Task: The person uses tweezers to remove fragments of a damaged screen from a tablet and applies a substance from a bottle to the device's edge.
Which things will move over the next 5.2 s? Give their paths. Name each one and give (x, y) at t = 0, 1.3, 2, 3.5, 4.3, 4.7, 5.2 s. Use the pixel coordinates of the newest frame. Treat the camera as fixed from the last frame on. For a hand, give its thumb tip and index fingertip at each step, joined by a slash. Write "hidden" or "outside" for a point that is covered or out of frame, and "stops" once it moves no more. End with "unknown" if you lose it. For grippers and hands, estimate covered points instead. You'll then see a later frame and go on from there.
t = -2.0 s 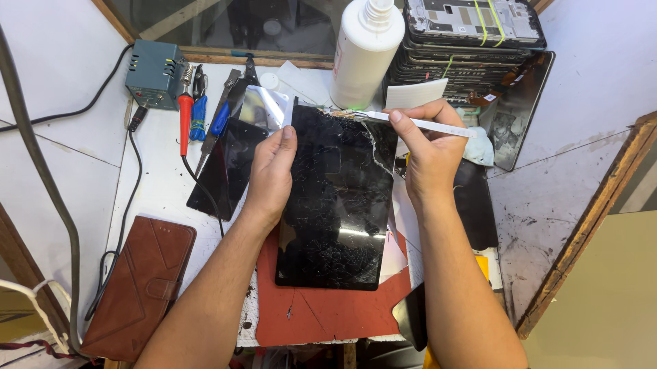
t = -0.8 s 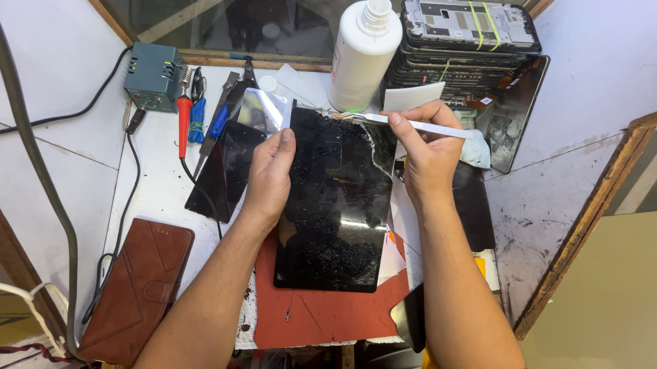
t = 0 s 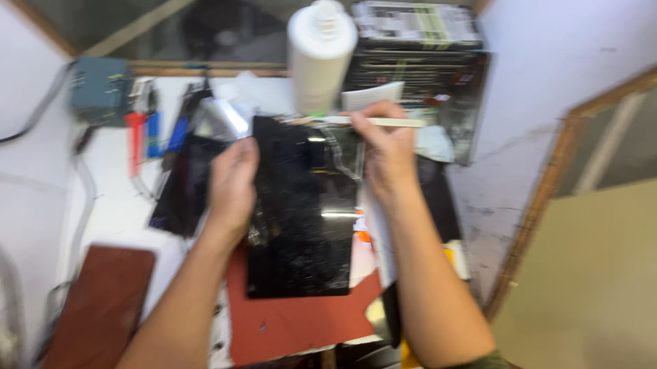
cracked black tablet: (305, 208) (304, 205) (305, 205) (303, 205) (311, 221) stops
left hand: (250, 142)/(260, 163) (247, 139)/(250, 172) (245, 140)/(251, 172) (244, 139)/(251, 172) (332, 211)/(334, 200) outside outside
right hand: (357, 117)/(368, 115) (354, 113)/(367, 110) (351, 110)/(360, 108) (366, 106)/(371, 104) (354, 105)/(358, 105) (353, 125)/(358, 124) (360, 115)/(364, 113)

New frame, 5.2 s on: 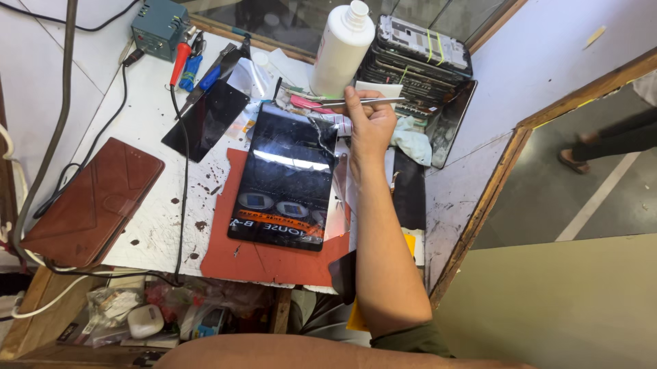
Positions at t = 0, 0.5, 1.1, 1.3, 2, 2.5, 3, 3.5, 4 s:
metal tweezers: (359, 101) (357, 99) (350, 99) (354, 99) (337, 100) (357, 101) (364, 102) (363, 99) (357, 111)
left hand: (519, 337)/(539, 311) (516, 345)/(546, 315) (429, 283)/(450, 274) (289, 105)/(293, 89) (286, 95)/(283, 90) (261, 81)/(258, 82) (265, 81)/(250, 97) (337, 108)/(327, 99) (469, 352)/(510, 322)
right hand: (350, 91)/(354, 94) (346, 89)/(349, 93) (342, 90)/(344, 95) (344, 91)/(348, 95) (326, 98)/(333, 95) (345, 96)/(349, 98) (353, 96)/(357, 96) (355, 93)/(358, 95) (346, 102)/(349, 105)

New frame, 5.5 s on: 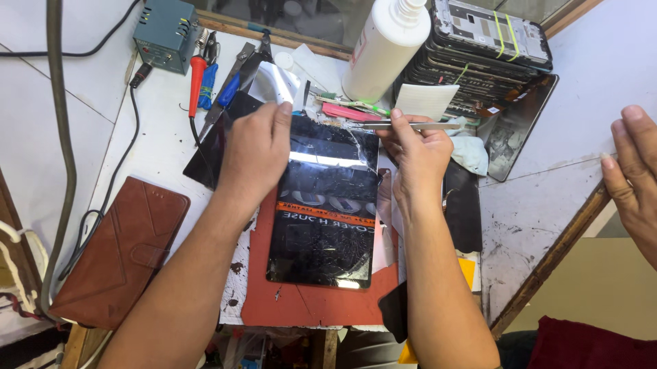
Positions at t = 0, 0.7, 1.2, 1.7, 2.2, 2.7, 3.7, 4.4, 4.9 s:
cracked black tablet: (326, 201) (337, 197) (331, 184) stops
metal tweezers: (406, 125) (417, 121) (437, 116) (421, 117) (421, 117) (412, 116) (418, 120) (414, 117) (421, 119)
left hand: (286, 101)/(283, 123) (297, 113)/(310, 110) (322, 164)/(307, 77) (316, 157)/(303, 74) (316, 159)/(304, 75) stops
right hand: (397, 113)/(397, 118) (420, 112)/(417, 111) (437, 112)/(440, 106) (409, 113)/(420, 107) (410, 114)/(421, 108) (404, 114)/(413, 106) (405, 117)/(414, 112) (404, 114)/(412, 109) (409, 116)/(417, 109)

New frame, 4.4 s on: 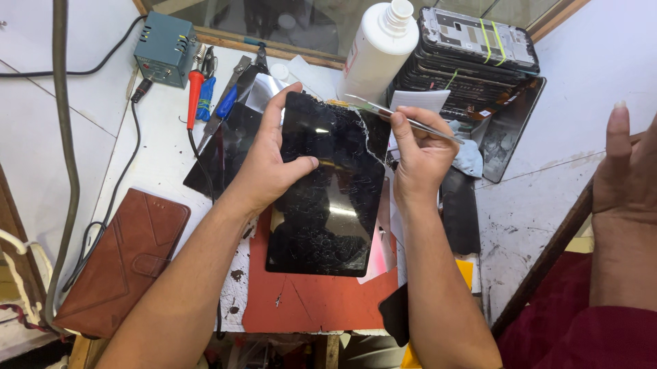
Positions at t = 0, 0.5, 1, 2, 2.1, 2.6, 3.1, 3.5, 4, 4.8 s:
metal tweezers: (404, 119) (411, 121) (405, 121) (410, 119) (410, 120) (396, 119) (392, 118) (419, 113) (413, 119) (411, 121)
right hand: (394, 117)/(402, 111) (399, 118)/(407, 111) (393, 118)/(401, 112) (399, 116)/(404, 111) (399, 116)/(404, 111) (389, 120)/(395, 112) (386, 122)/(392, 113) (408, 113)/(415, 102) (404, 119)/(410, 113) (399, 120)/(407, 114)

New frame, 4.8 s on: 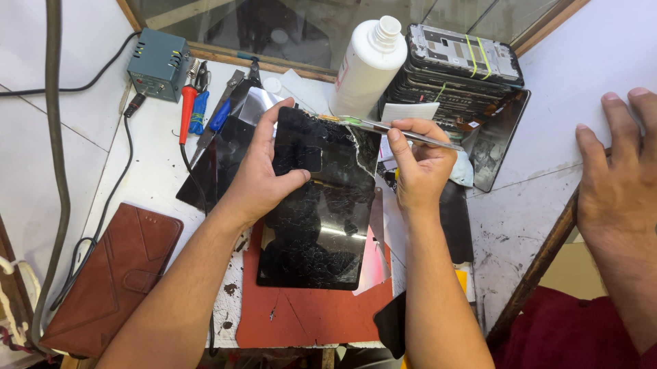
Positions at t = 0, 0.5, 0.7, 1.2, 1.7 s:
metal tweezers: (402, 133) (412, 140) (418, 128) (406, 136) (413, 133)
right hand: (390, 133)/(398, 127) (389, 133)/(395, 124) (408, 127)/(414, 119) (395, 135)/(401, 129) (401, 132)/(407, 126)

